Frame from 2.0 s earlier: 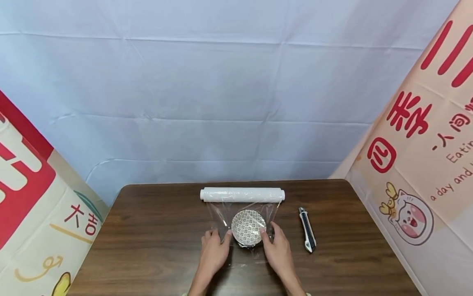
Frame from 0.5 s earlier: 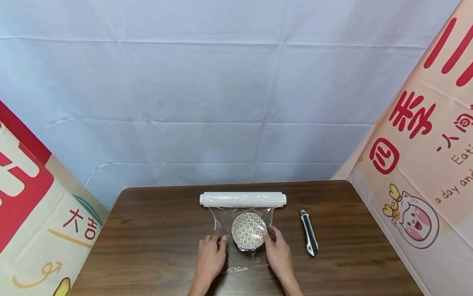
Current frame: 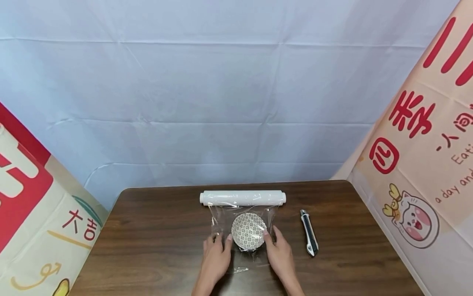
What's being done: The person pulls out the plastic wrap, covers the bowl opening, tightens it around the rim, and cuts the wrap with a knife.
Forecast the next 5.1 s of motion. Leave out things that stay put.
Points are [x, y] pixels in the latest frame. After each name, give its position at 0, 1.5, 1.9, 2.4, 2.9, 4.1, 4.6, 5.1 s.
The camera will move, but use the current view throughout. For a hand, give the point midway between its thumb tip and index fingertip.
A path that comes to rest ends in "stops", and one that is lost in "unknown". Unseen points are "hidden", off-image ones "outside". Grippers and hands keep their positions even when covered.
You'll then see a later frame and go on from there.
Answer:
left hand: [232, 233] [239, 228] [242, 231] [240, 233] [238, 233] [241, 233] [236, 230] [242, 231]

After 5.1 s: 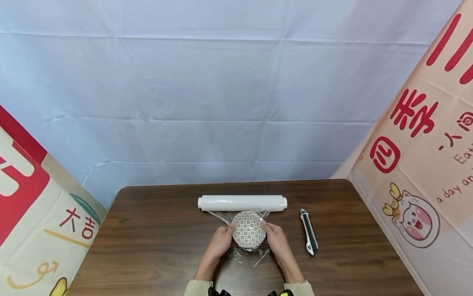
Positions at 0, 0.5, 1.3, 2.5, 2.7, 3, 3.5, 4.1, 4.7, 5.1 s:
left hand: [241, 230] [240, 229] [240, 231] [223, 242] [224, 237] [228, 232] [226, 234] [233, 227] [239, 225] [240, 225]
right hand: [268, 221] [266, 222] [266, 221] [285, 236] [282, 232] [278, 226] [283, 226] [269, 221] stops

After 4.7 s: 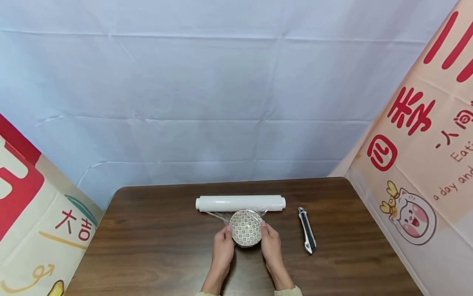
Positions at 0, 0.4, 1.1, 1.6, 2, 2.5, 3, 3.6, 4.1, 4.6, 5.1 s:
left hand: [237, 225] [238, 225] [236, 232] [237, 227] [237, 229] [246, 238] [246, 233] [237, 231] [240, 231] [240, 235] [239, 237]
right hand: [267, 221] [266, 221] [266, 220] [265, 222] [266, 222] [266, 228] [263, 230] [264, 227] [265, 225] [307, 220] [311, 222]

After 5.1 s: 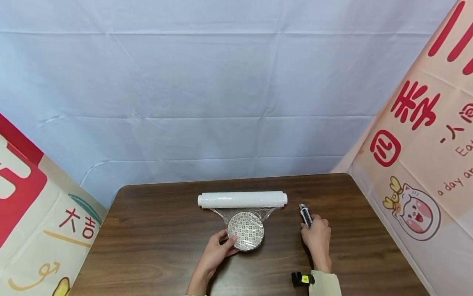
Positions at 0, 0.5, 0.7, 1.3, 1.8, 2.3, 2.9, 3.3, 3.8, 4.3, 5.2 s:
patterned ceramic bowl: [245, 231] [245, 231] [246, 231] [245, 232] [246, 231] [246, 238] stops
utility knife: [307, 220] [296, 198] [295, 192] [290, 194] stops
left hand: [241, 233] [241, 233] [241, 233] [242, 233] [242, 234] [243, 240] [223, 210] [223, 206] [221, 203] [217, 200] [214, 197]
right hand: [313, 219] [296, 197] [289, 193] [283, 191] [283, 194] [282, 189] stops

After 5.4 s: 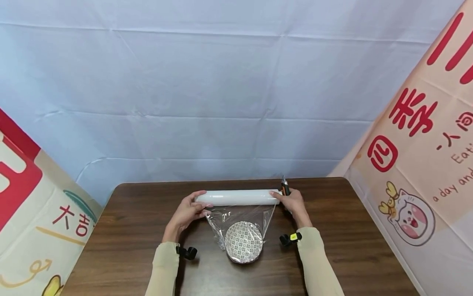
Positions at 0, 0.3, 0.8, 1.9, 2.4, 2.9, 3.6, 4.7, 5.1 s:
utility knife: [286, 192] [294, 189] [284, 187] [267, 189] [249, 187] [230, 192] [219, 195] [215, 198] [215, 198]
right hand: [281, 193] [291, 187] [286, 181] [274, 186] [258, 189] [239, 192] [230, 196] [224, 199] [224, 199]

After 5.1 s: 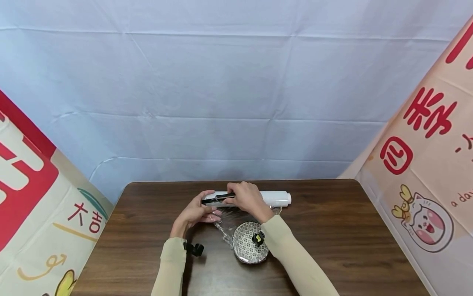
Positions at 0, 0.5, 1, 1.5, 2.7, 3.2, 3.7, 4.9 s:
utility knife: [223, 198] [223, 198] [224, 197] [225, 197] [234, 195] [226, 199] [226, 200] [237, 194]
left hand: [220, 199] [220, 199] [220, 199] [220, 200] [220, 199] [221, 200] [220, 202] [230, 197]
right hand: [232, 199] [233, 200] [235, 199] [236, 199] [245, 198] [234, 200] [237, 202] [248, 196]

